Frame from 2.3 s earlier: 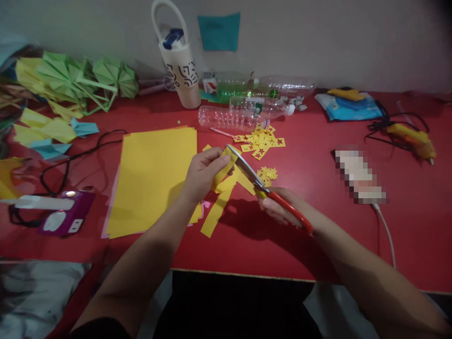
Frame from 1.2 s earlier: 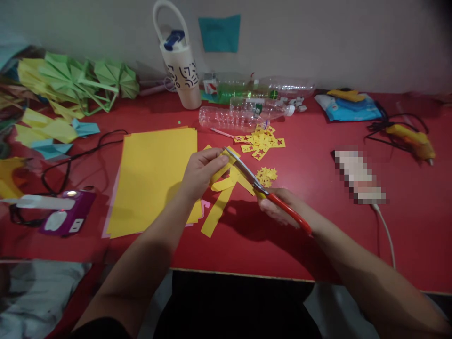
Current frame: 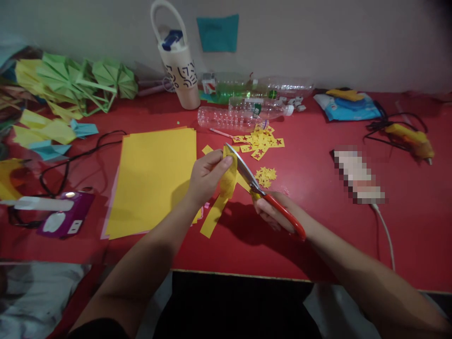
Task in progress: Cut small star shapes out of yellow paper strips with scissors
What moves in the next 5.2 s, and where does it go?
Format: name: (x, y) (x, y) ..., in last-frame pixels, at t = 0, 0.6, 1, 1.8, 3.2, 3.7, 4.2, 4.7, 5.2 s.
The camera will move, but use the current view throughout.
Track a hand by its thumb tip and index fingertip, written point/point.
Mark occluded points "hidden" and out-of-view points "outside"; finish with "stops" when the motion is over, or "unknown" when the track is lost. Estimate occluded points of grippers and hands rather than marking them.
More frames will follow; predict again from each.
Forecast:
red-handled scissors: (259, 189) (260, 189) (263, 188) (270, 183) (261, 191) stops
yellow paper strip with drawn stars: (229, 179) (229, 179) (222, 172) (236, 154) (200, 145) stops
left hand: (238, 155)/(218, 175) (237, 157)/(220, 174) (232, 153)/(229, 167) (254, 175)/(250, 189) (218, 152)/(220, 161) (217, 154)/(219, 164) (216, 154)/(219, 166) (216, 156)/(217, 166) (215, 156)/(214, 168)
right hand: (250, 199)/(263, 212) (252, 200)/(268, 211) (252, 199)/(269, 210) (260, 189)/(271, 206) (258, 210)/(269, 215) (257, 210)/(271, 215) (258, 208)/(269, 214) (253, 209)/(274, 212) (254, 208)/(272, 213)

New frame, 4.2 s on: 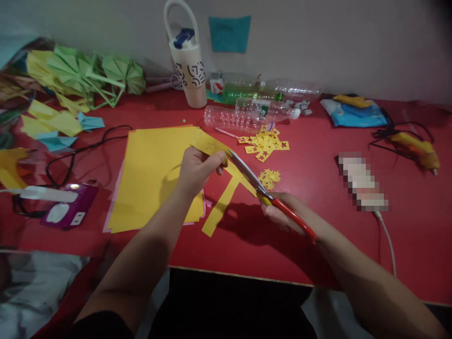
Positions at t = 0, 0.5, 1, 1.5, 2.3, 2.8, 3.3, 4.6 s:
yellow paper strip with drawn stars: (208, 143) (207, 142) (206, 142) (206, 142) (208, 157) (207, 164) (206, 164) (216, 141)
left hand: (223, 153)/(226, 165) (222, 155)/(223, 166) (222, 155)/(220, 167) (222, 155)/(221, 167) (231, 152)/(233, 162) (234, 154)/(233, 162) (235, 152)/(233, 161) (227, 150)/(228, 156)

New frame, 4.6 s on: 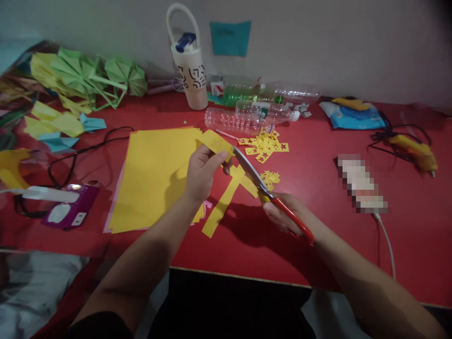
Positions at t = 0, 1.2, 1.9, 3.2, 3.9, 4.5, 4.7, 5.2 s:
left hand: (227, 151)/(228, 157) (227, 151)/(229, 153) (221, 151)/(223, 159) (220, 151)/(213, 165) (227, 152)/(228, 156) stops
right hand: (258, 204)/(274, 214) (256, 204)/(274, 216) (256, 212)/(276, 216) (254, 215)/(274, 218) (261, 210)/(274, 215) (259, 205)/(275, 215) stops

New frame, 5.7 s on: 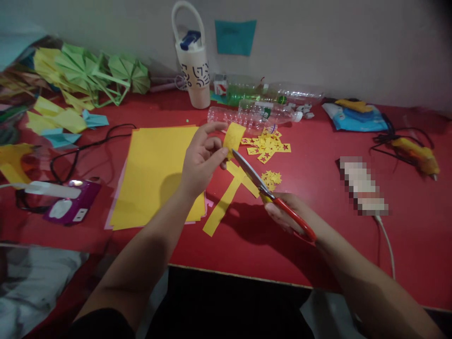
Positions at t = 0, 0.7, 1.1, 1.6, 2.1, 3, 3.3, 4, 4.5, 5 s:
yellow paper strip with drawn stars: (233, 137) (239, 145) (240, 148) (235, 144) (242, 145) (244, 152) (244, 151) (242, 151) (237, 148) (236, 149)
left hand: (227, 149)/(228, 133) (226, 159)/(233, 142) (225, 161)/(233, 145) (222, 147)/(218, 134) (227, 147)/(223, 153) (230, 151)/(225, 158) (229, 151)/(225, 157) (229, 152)/(224, 158) (231, 156)/(227, 162) (233, 159)/(227, 169)

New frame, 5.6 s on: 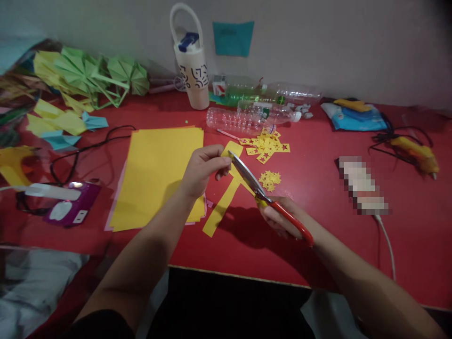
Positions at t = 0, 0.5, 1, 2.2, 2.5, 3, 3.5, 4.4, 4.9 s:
yellow paper strip with drawn stars: (234, 150) (235, 150) (241, 147) (249, 170) (255, 176) (259, 182) (262, 183) (245, 187) (245, 187)
left hand: (232, 161)/(225, 170) (232, 163)/(226, 169) (231, 156)/(230, 162) (227, 163)/(223, 162) (225, 166)/(222, 164) (224, 168)/(221, 165) (224, 167)/(221, 166) (225, 161)/(220, 162) (224, 161)/(219, 163)
right hand: (257, 208)/(272, 219) (254, 208)/(271, 219) (254, 206)/(274, 218) (261, 213)/(275, 218) stops

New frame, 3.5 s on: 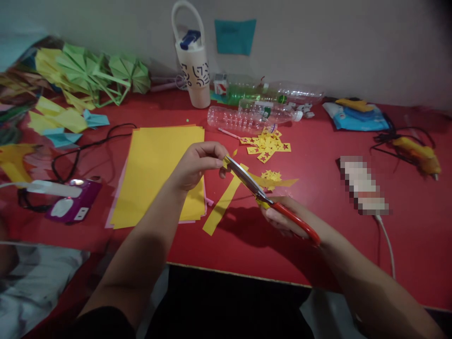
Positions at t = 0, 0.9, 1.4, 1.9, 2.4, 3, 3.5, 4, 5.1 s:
red-handled scissors: (264, 198) (265, 197) (265, 197) (265, 196) (265, 195) (265, 195) (264, 196) (265, 196) (289, 169)
yellow paper strip with drawn stars: (263, 182) (245, 185) (246, 185) (244, 182) (257, 166) (247, 161) (246, 160) (246, 159) (267, 185)
left hand: (224, 166)/(221, 164) (226, 159)/(221, 161) (225, 159)/(220, 161) (225, 159)/(221, 160) (232, 161)/(223, 159) (232, 163)/(225, 161) (233, 164)/(224, 161) (232, 164)/(224, 161) (269, 186)/(259, 186)
right hand: (262, 213)/(274, 219) (262, 213)/(278, 219) (261, 214)/(277, 219) (259, 213)/(276, 218) (263, 212)/(274, 219) (259, 209)/(273, 218) (254, 212)/(272, 218) (255, 210)/(273, 216) (272, 181)/(279, 188)

